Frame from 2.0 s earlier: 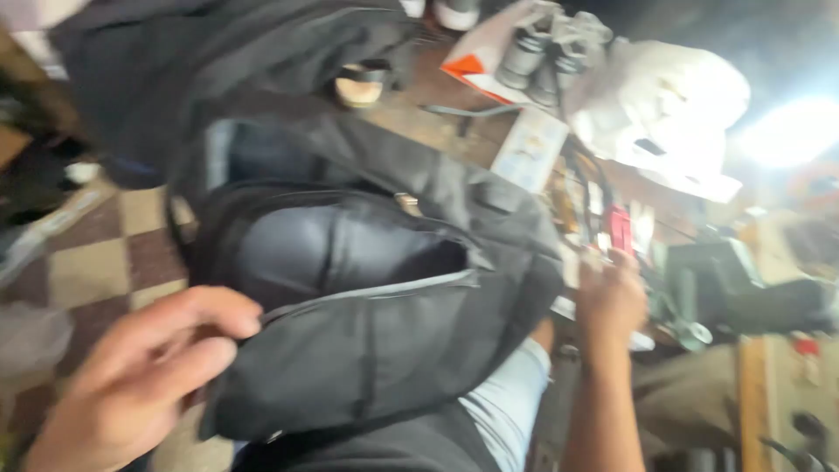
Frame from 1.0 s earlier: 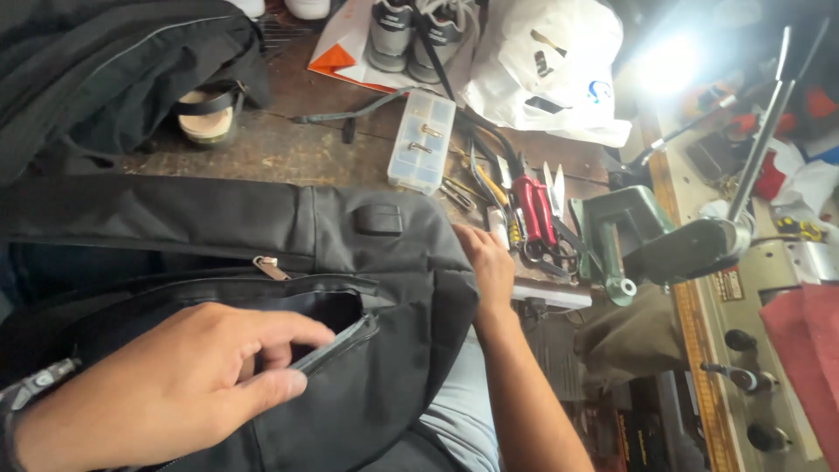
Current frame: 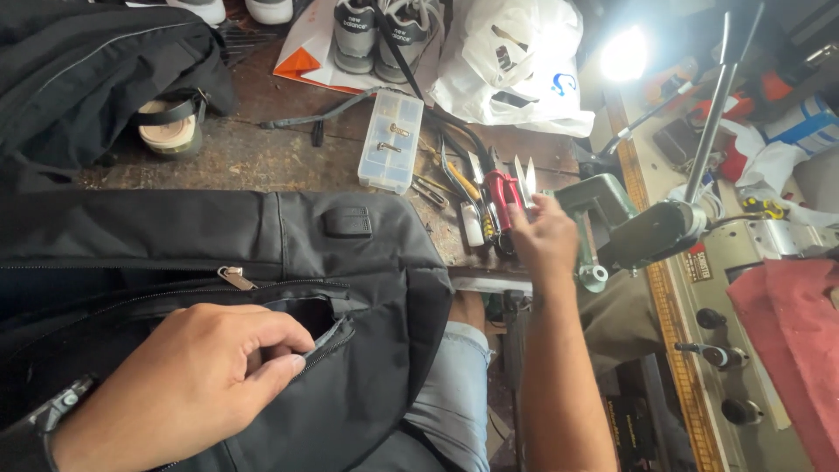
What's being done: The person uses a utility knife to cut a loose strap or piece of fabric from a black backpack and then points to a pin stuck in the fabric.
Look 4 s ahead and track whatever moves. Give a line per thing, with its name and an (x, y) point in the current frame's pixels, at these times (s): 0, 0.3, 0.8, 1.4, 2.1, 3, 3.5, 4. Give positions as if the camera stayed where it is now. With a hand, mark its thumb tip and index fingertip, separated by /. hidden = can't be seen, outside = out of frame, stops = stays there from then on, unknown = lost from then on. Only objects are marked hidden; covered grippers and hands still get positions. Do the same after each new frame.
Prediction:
black backpack with open front pocket: (216, 328) (207, 333) (218, 356) (236, 360) (255, 372) (247, 389) (246, 393) (241, 403)
yellow and black utility knife: (484, 210) (484, 210) (467, 183) (502, 299) (476, 452) outside outside outside
left hand: (295, 366)/(312, 364) (282, 368)/(283, 388) (277, 386)/(311, 348) (309, 337)/(313, 348) (329, 336)/(324, 351) (319, 357)/(324, 366) (322, 359)/(329, 366) (317, 355)/(316, 377)
right hand: (511, 205)/(530, 198) (503, 197)/(508, 195) (469, 196)/(492, 196) (515, 276)/(524, 259) (432, 444)/(480, 402) (372, 423)/(405, 375) (357, 428)/(397, 378) (352, 446)/(393, 390)

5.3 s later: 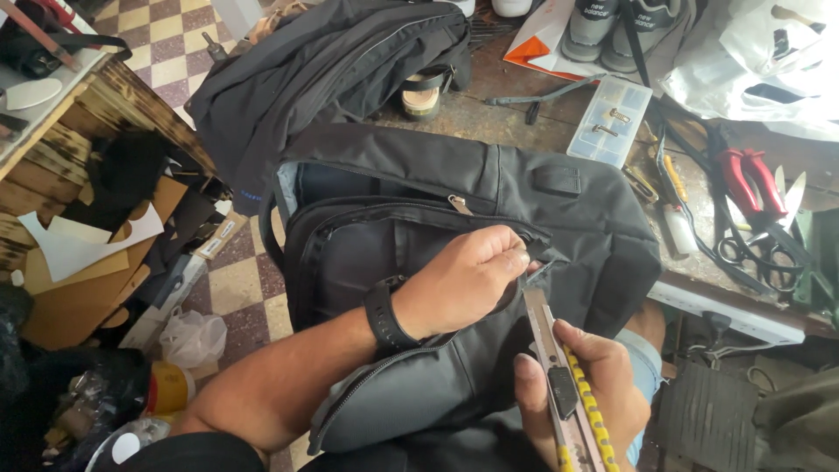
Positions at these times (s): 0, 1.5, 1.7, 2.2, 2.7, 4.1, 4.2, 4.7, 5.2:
black backpack with open front pocket: (459, 278) (449, 272) (446, 276) (445, 277) (441, 274) (435, 262) (437, 263) (436, 268) (425, 264)
yellow and black utility knife: (566, 391) (522, 393) (543, 387) (518, 390) (499, 399) (593, 307) (593, 306) (589, 309) (553, 351)
left hand: (523, 252)/(513, 276) (467, 214)/(475, 225) (457, 219)/(467, 226) (449, 215)/(458, 214) (432, 197)/(444, 209) (476, 234)/(447, 245) (463, 232)/(440, 249) (423, 277)/(392, 285) (448, 300)/(425, 290)
right hand: (528, 359)/(567, 332) (478, 380)/(530, 335) (508, 365)/(526, 353) (477, 371)/(528, 326) (452, 396)/(510, 340) (577, 280)/(624, 270) (578, 279)/(625, 271) (574, 281)/(614, 271) (527, 341)/(572, 293)

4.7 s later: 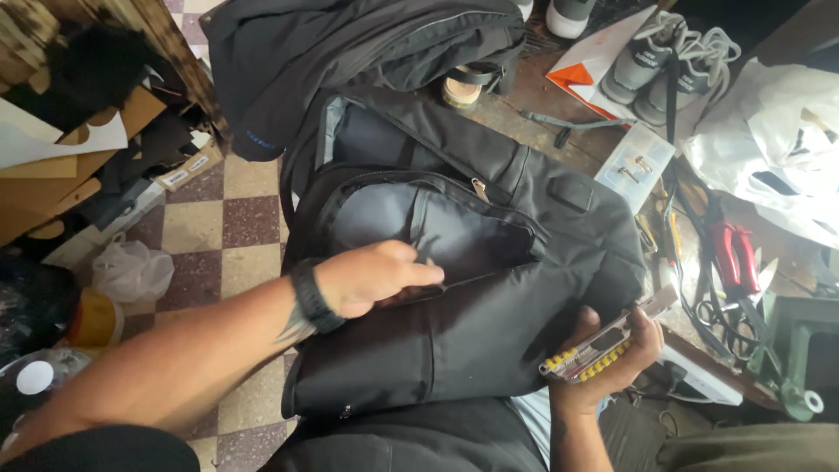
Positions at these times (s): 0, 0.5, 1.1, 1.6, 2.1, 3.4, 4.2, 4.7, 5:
black backpack with open front pocket: (461, 269) (460, 264) (453, 254) (454, 258) (454, 251) (455, 255) (464, 251) stops
yellow and black utility knife: (603, 344) (590, 383) (515, 389) (500, 382) (493, 381) (472, 385) (481, 390) (499, 383) (490, 384)
left hand: (444, 274)/(412, 276) (477, 306)/(453, 290) (448, 263)/(445, 282) (445, 262)/(446, 277) (454, 252)/(441, 272) (453, 255)/(449, 276) (460, 249)/(466, 267) (457, 238)/(463, 258) (462, 240)/(472, 264)
right hand: (595, 314)/(636, 314) (570, 368)/(615, 331) (494, 342)/(480, 365) (465, 347)/(502, 314) (457, 351)/(500, 315) (436, 345)/(490, 316) (440, 361)/(492, 325) (462, 354)/(504, 312) (456, 349)/(498, 315)

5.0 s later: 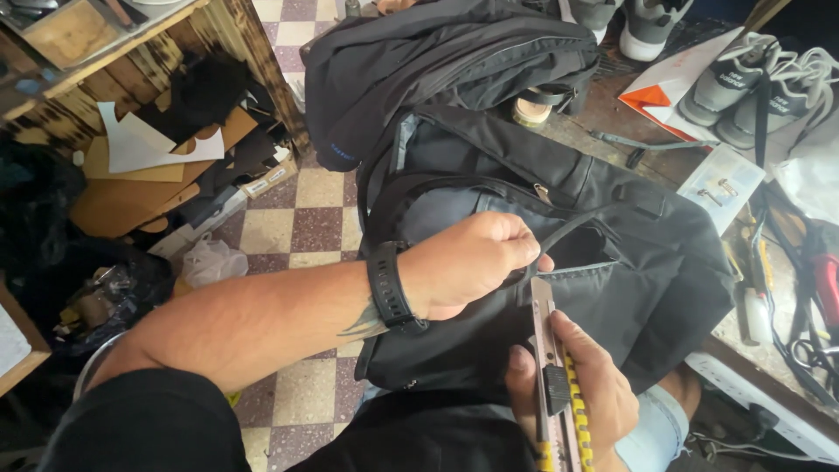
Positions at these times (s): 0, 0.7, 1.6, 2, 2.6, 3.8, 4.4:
black backpack with open front pocket: (534, 256) (525, 257) (517, 289) (614, 203) (556, 222) (534, 198) (531, 199)
yellow and black utility knife: (557, 385) (632, 381) (708, 331) outside (655, 252) (491, 265) (497, 259)
left hand: (535, 244)/(543, 268) (504, 244)/(506, 259) (481, 397)/(514, 385) outside/(718, 404) (472, 223)/(461, 182) (429, 171)/(433, 192) (428, 158)/(439, 185)
right hand: (524, 348)/(567, 319) (600, 359)/(665, 340) (719, 287)/(751, 290) outside (610, 235)/(632, 191) (460, 245)/(479, 210) (460, 246)/(476, 209)

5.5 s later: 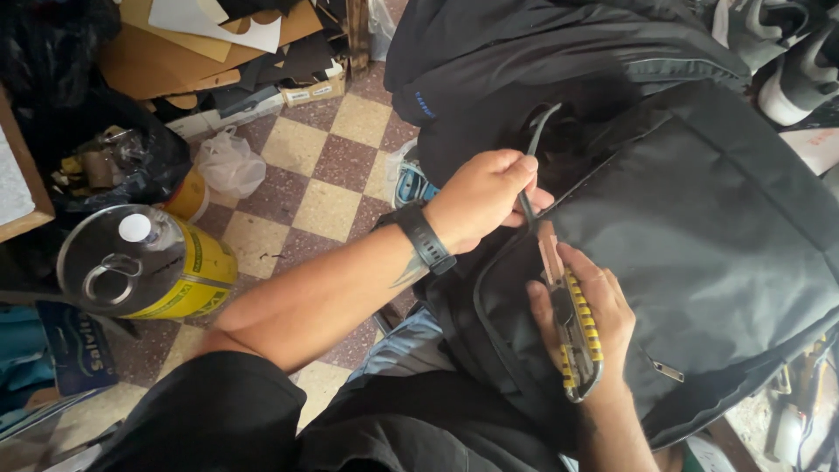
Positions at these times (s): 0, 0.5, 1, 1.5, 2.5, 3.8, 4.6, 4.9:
black backpack with open front pocket: (649, 256) (635, 257) (628, 256) (617, 257) (599, 251) (589, 257) (578, 258) (577, 256)
yellow and black utility knife: (569, 315) (557, 317) (542, 325) (533, 327) (508, 346) (488, 341) (491, 352) (487, 348)
left hand: (531, 159)/(531, 191) (492, 170)/(493, 200) (470, 167)/(472, 200) (466, 174)/(466, 201) (427, 168)/(435, 194) (467, 234)/(450, 251) (456, 235)/(439, 255) (450, 241)/(433, 260)
right hand: (535, 282)/(564, 251) (522, 287)/(552, 255) (509, 299)/(539, 265) (499, 298)/(531, 267) (471, 313)/(495, 279) (462, 310)/(499, 285) (464, 325)/(491, 295) (463, 320)/(494, 295)

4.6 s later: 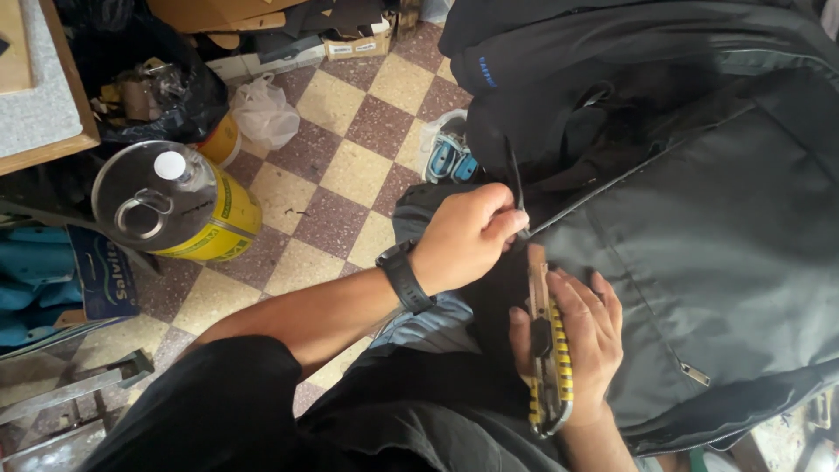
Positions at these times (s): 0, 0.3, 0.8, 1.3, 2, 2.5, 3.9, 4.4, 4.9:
black backpack with open front pocket: (662, 256) (660, 254) (654, 254) (652, 253) (645, 255) (639, 251) (637, 253) stops
yellow and black utility knife: (547, 341) (542, 336) (531, 328) (538, 339) (525, 342) (522, 338) (525, 341) (517, 344) (524, 355)
left hand: (522, 213)/(499, 232) (512, 219)/(490, 237) (517, 215)/(497, 229) (500, 220)/(482, 239) (501, 210)/(488, 228) (485, 213)/(472, 235) (503, 237)/(491, 246) (499, 236)/(488, 243) (472, 237)/(462, 251)
right hand: (520, 309)/(553, 282) (518, 304)/(557, 282) (512, 292)/(545, 267) (511, 307)/(549, 281) (503, 306)/(533, 282) (498, 303)/(537, 279) (499, 307)/(537, 282) (493, 309)/(524, 281) (501, 322)/(517, 297)

